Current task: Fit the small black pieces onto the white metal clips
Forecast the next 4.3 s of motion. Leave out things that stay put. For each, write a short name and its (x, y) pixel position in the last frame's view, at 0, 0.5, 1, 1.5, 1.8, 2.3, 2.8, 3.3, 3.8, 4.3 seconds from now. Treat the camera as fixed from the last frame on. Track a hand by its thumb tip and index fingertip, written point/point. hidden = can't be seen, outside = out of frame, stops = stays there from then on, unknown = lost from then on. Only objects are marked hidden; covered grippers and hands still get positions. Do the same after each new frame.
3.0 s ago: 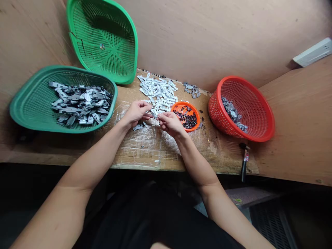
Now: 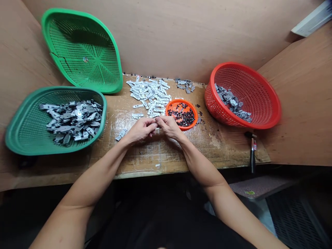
white metal clip: (156, 124) (157, 124) (129, 101) hidden hidden hidden hidden hidden hidden hidden
white metal clip: hidden hidden (161, 125) (165, 126) (160, 120) (155, 119) (146, 116) (151, 120) (151, 123) (151, 124)
left hand: (160, 126)/(155, 132) (161, 123)/(154, 129) (130, 106)/(129, 108) (159, 128)/(163, 127) (157, 122)/(160, 125) (157, 117)/(149, 116) (149, 113)/(143, 115) (151, 117)/(147, 119) stops
right hand: (155, 118)/(161, 127) (155, 119)/(161, 125) (166, 113)/(169, 115) (174, 117)/(172, 121) (176, 115)/(174, 117) (152, 119)/(158, 120) (182, 119)/(181, 121) (163, 121)/(162, 118) (154, 125)/(153, 124) (156, 126)/(154, 129)

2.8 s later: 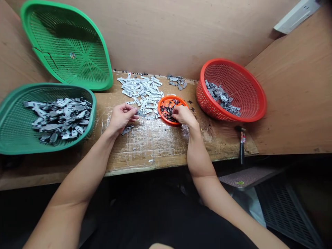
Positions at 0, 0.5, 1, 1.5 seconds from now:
white metal clip: (138, 113) (143, 118) (143, 120) (143, 121)
left hand: (140, 110)/(135, 112) (143, 115)/(138, 116) stops
right hand: (174, 116)/(174, 117) (154, 118)/(154, 115) (146, 122)/(145, 122) (148, 123)/(147, 126)

